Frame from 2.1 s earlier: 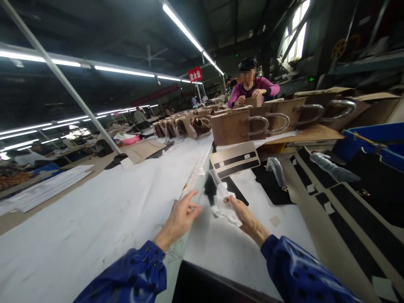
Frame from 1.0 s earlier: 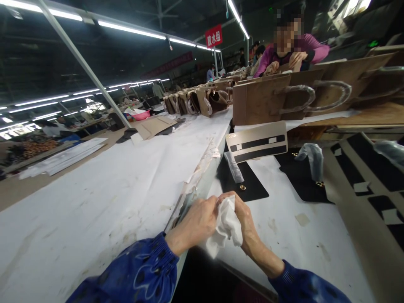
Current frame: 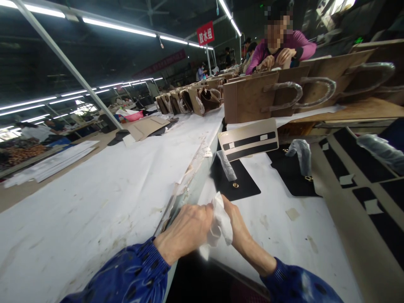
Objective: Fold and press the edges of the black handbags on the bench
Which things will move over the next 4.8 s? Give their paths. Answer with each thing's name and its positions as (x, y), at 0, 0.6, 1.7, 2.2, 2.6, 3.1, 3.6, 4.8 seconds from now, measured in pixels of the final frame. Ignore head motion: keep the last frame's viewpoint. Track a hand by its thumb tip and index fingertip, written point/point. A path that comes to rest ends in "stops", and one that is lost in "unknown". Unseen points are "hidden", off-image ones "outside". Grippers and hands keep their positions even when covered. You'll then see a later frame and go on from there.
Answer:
white wiping cloth: (219, 223) (234, 232) (209, 235) (211, 232) (209, 236) (210, 216) (248, 200) (256, 178)
large beige-backed paper sheet: (168, 189) (168, 189) (168, 189) (168, 189) (168, 189) (168, 189) (168, 189) (137, 198)
left hand: (199, 217)/(208, 219) (210, 215)/(212, 224) (206, 197)/(206, 215) (214, 203)/(218, 213) (211, 206)/(207, 224) (199, 191)/(191, 208) (172, 174)/(201, 175) (139, 207)/(141, 188)
right hand: (210, 207)/(218, 212) (244, 180)/(248, 190) (215, 200)/(211, 211) (238, 179)/(207, 209) (234, 181)/(208, 212) (253, 173)/(220, 180) (253, 173)/(245, 172) (274, 173)/(247, 168)

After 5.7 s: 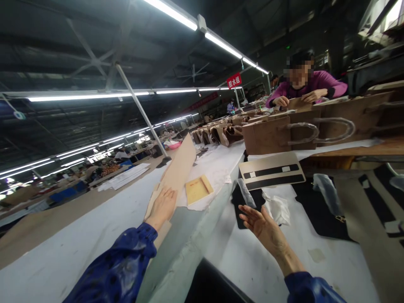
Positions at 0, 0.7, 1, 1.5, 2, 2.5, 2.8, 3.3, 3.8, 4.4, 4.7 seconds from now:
large beige-backed paper sheet: (174, 181) (157, 196) stops
yellow-covered notebook: (198, 189) (198, 189) (198, 190) (194, 202) (195, 201) (196, 201) (196, 201) (196, 204) (193, 204) stops
red pencil: (206, 183) (206, 183) (206, 186) (207, 191) (205, 194) (205, 199) (205, 191) (202, 184) (208, 182) (208, 198) (209, 203)
left hand: (176, 202)/(178, 194) (182, 208)/(183, 201) (181, 206)/(181, 198) (180, 205)/(182, 197) (181, 202)/(183, 196) (181, 202)/(183, 197) (178, 199)/(181, 195) (179, 200)/(180, 202) stops
right hand: (261, 205)/(244, 207) (195, 190)/(199, 183) (192, 188)/(196, 183) (200, 202)/(197, 195) (201, 201)/(196, 202) (198, 198)/(200, 200) (197, 196)/(200, 195) (192, 189)/(195, 191) (187, 193)/(199, 190) (189, 207)/(198, 206) (188, 212)/(197, 211)

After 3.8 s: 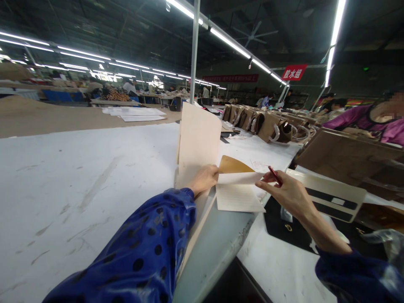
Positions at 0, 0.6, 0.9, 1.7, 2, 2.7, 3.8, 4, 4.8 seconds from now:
red pencil: (275, 176) (265, 192) (266, 200) (249, 183) (307, 169) (252, 175) (267, 186) stops
left hand: (224, 176)/(220, 177) (222, 174)/(218, 175) (222, 174)/(216, 177) (231, 187)/(228, 176) (223, 175)/(218, 179) (221, 175)/(215, 177) (226, 177)/(216, 183) stops
right hand: (257, 178)/(263, 180) (253, 196)/(258, 198) (254, 202)/(255, 202) (244, 185)/(240, 185) (300, 157)/(272, 159) (236, 173)/(230, 176) (240, 192)/(244, 194) stops

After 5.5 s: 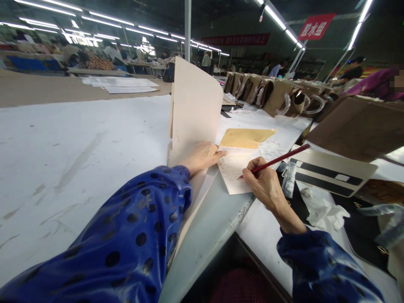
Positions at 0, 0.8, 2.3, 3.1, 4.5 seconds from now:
yellow-covered notebook: (242, 162) (241, 161) (245, 158) (248, 167) (326, 153)
red pencil: (275, 162) (278, 162) (241, 158) hidden hidden
left hand: (227, 153)/(216, 160) (226, 153)/(216, 160) (225, 149)/(216, 155) (228, 139)/(222, 156) (223, 143)/(217, 135)
right hand: (244, 170)/(249, 172) (247, 168)/(252, 170) (252, 162)/(254, 158) (282, 150)/(273, 162) (284, 220)/(281, 208)

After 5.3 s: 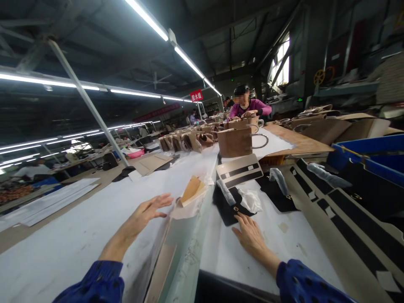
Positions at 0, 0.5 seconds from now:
large beige-backed paper sheet: (155, 240) (174, 222)
left hand: (163, 197)/(170, 197) (183, 215)/(180, 201)
right hand: (236, 227)/(233, 217) (211, 201)/(211, 190)

